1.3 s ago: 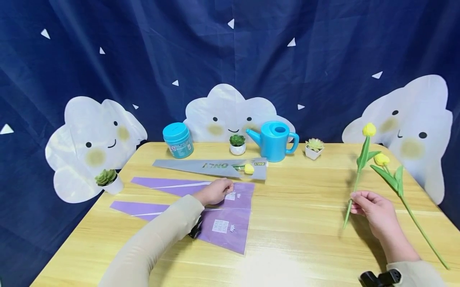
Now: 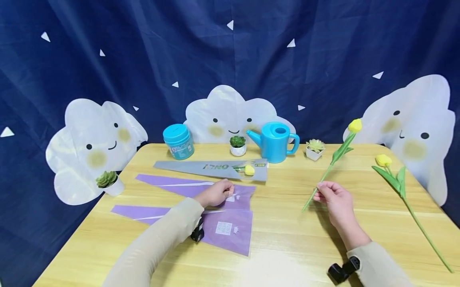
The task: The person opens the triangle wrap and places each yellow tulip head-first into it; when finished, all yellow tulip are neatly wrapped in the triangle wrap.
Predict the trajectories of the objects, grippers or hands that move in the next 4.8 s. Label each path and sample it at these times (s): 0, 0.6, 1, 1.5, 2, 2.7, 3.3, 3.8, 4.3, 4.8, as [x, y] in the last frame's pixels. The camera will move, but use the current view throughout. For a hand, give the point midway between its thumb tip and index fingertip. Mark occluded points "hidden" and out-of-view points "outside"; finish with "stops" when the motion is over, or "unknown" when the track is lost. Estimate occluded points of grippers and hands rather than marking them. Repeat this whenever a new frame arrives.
yellow tulip: [331, 166] [314, 164] [309, 164] [305, 166] [298, 173] [280, 180] [274, 186] [267, 183] stops
right hand: [318, 185] [296, 183] [291, 183] [285, 183] [273, 187] [254, 194] [248, 201] [250, 201] [264, 185] [269, 183]

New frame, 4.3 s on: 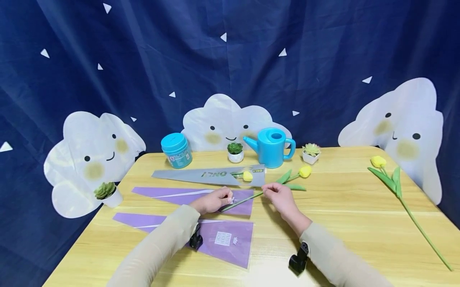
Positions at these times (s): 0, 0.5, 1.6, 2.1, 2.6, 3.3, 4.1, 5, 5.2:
yellow tulip: [268, 191] [268, 189] [270, 192] [270, 197] [265, 201] [260, 203] stops
right hand: [262, 191] [268, 188] [267, 194] [268, 197] [260, 200] [254, 201] [262, 203] [270, 205] [273, 204]

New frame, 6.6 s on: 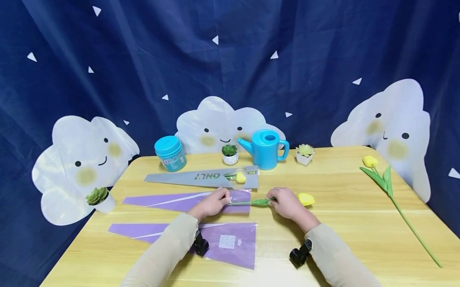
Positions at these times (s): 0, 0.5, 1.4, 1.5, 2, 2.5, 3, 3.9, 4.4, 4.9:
yellow tulip: [252, 203] [241, 202] [236, 204] [235, 204] [236, 204] [236, 204] [235, 202] [227, 202] [224, 204] [221, 204]
right hand: [268, 203] [259, 204] [251, 205] [253, 205] [264, 208] [266, 205] [266, 203] [256, 204] [250, 206] [246, 205]

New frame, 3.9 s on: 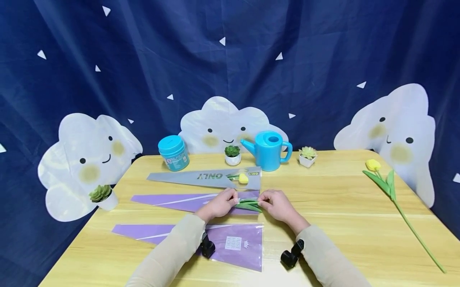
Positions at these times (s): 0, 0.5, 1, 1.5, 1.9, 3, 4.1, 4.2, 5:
yellow tulip: [229, 203] [226, 204] [224, 204] [223, 204] [223, 204] [214, 203] [212, 202] [211, 202] [202, 200]
right hand: [258, 204] [252, 206] [249, 206] [257, 208] [260, 207] [251, 206] [257, 207] [256, 207] [245, 203]

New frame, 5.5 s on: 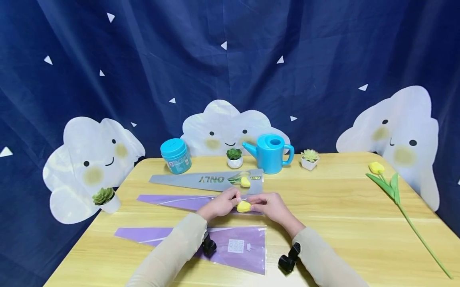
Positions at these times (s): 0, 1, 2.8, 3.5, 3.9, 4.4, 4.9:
yellow tulip: [398, 205] [398, 205] hidden [378, 203] [372, 189] [354, 180] [329, 182]
purple triangle flower wrap: [206, 243] [206, 243] [201, 236] stops
left hand: [238, 201] [241, 222] [231, 244] [231, 242] [228, 238] stops
right hand: [249, 204] [386, 208] unknown

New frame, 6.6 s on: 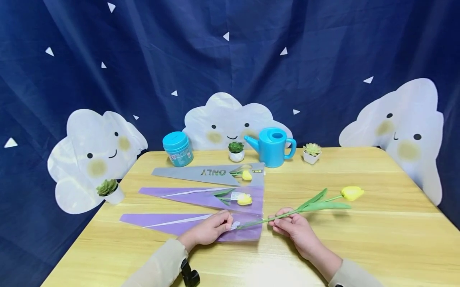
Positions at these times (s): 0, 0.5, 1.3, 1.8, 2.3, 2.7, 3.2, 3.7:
yellow tulip: [296, 211] [284, 215] [278, 217] [278, 216] [279, 218] [283, 221] [284, 227] [271, 227]
right hand: [274, 220] [265, 231] [274, 228] [283, 217] [278, 220] [280, 223] [281, 228] [271, 228]

